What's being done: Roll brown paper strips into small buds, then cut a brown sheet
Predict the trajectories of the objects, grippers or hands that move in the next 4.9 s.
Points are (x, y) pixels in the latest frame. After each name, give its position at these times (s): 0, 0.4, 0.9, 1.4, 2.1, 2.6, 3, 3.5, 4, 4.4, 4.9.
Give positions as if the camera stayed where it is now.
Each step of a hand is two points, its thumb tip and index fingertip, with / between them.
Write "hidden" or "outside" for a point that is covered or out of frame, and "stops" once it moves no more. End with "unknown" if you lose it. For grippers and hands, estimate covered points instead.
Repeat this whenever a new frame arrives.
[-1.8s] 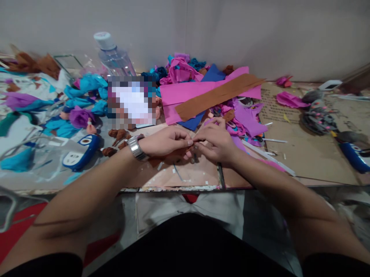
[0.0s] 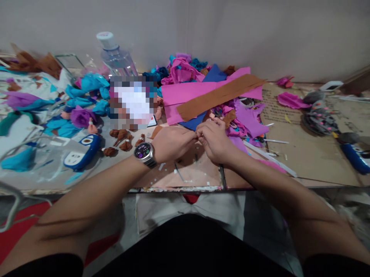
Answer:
brown crepe paper strip: (196, 136) (196, 137) (194, 141) (186, 152) (177, 156) (177, 155) (180, 152) (184, 152) (193, 140) (195, 138) (196, 136)
left hand: (194, 140)/(193, 140) (195, 138)/(195, 139) (196, 140)/(195, 145) (198, 144)/(192, 151) (200, 148)/(199, 155) (197, 149)/(199, 153) (195, 143)/(199, 153) (199, 144)/(193, 153) (195, 142)/(191, 149) (193, 140)/(189, 142) (195, 141)/(193, 141)
right hand: (201, 138)/(199, 140) (199, 137)/(198, 137) (198, 138)/(198, 138) (199, 137)/(199, 139) (197, 142)/(196, 141) (197, 143)/(195, 142) (197, 145)/(195, 143) (196, 143)/(195, 142) (196, 141)/(196, 142) (198, 139)/(197, 140) (200, 140)/(199, 140)

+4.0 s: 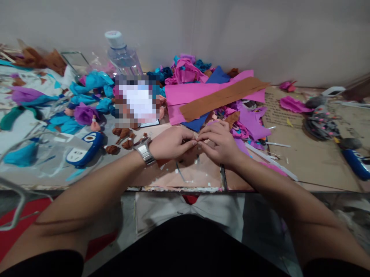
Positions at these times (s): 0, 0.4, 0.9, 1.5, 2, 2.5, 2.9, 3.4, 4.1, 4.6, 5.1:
left hand: (197, 143)/(193, 149) (195, 141)/(191, 143) (197, 141)/(196, 142) (199, 141)/(196, 145) (200, 144)/(198, 153) (200, 148)/(198, 155) (200, 149)/(201, 152) (202, 146)/(197, 151) (202, 145)/(195, 149) (197, 142)/(195, 145) (197, 140)/(196, 141)

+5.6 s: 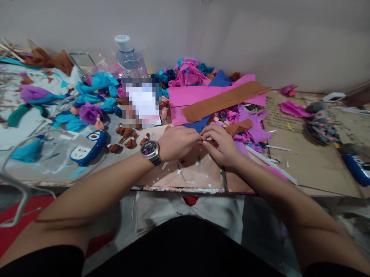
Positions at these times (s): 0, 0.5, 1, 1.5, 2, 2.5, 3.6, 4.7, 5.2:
brown crepe paper strip: (202, 138) (202, 138) (203, 139) (203, 138) (201, 140) (202, 137) (201, 141) (200, 145) (202, 140)
left hand: (199, 142)/(200, 140) (200, 142)/(199, 140) (200, 144)/(199, 143) (200, 143)/(199, 144) (198, 143)/(196, 146) (187, 136)/(189, 138) (199, 145)/(197, 149) (206, 146)/(199, 152) (200, 141)/(199, 145)

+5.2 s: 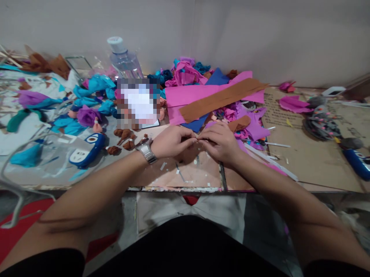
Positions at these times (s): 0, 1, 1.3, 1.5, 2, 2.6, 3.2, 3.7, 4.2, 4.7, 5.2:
brown crepe paper strip: (199, 139) (208, 139) (209, 139) (210, 140) (207, 139) (205, 140) (212, 124) (203, 136) (205, 141) stops
left hand: (197, 140)/(197, 144) (197, 141)/(198, 141) (197, 142)/(199, 140) (197, 142)/(198, 141) (198, 141)/(201, 144) (198, 145)/(196, 150) (192, 126)/(191, 133) (192, 140)/(197, 141) (201, 145)/(199, 151) (203, 142)/(199, 150) (200, 141)/(196, 148)
right hand: (199, 141)/(198, 141) (201, 141)/(202, 143) (202, 141)/(202, 142) (201, 141)/(202, 142) (202, 139)/(203, 141) (200, 141)/(198, 141) (210, 130)/(209, 117) (199, 142)/(197, 134) (199, 142)/(197, 141) (199, 145)/(196, 144) (199, 142)/(198, 141)

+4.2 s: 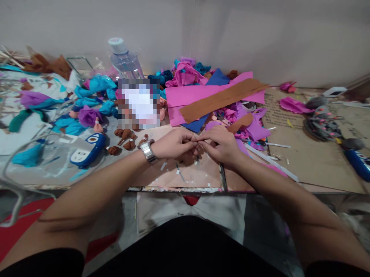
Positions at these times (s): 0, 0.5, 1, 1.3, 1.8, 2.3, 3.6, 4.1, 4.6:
brown crepe paper strip: (205, 141) (205, 143) (205, 141) (206, 139) (207, 138) (207, 138) (208, 138) (209, 135) (206, 132)
left hand: (201, 145)/(199, 152) (203, 142)/(199, 150) (200, 141)/(196, 148) (200, 141)/(197, 147) (197, 140)/(197, 143) (197, 140)/(199, 140) (199, 141)/(200, 142) (197, 138)/(200, 139) (183, 129)/(192, 128)
right hand: (200, 142)/(197, 141) (199, 146)/(197, 144) (199, 142)/(198, 141) (200, 141)/(199, 141) (201, 140)/(200, 140) (201, 140)/(201, 141) (202, 141)/(202, 142) (205, 137)/(206, 139) (208, 133)/(208, 135)

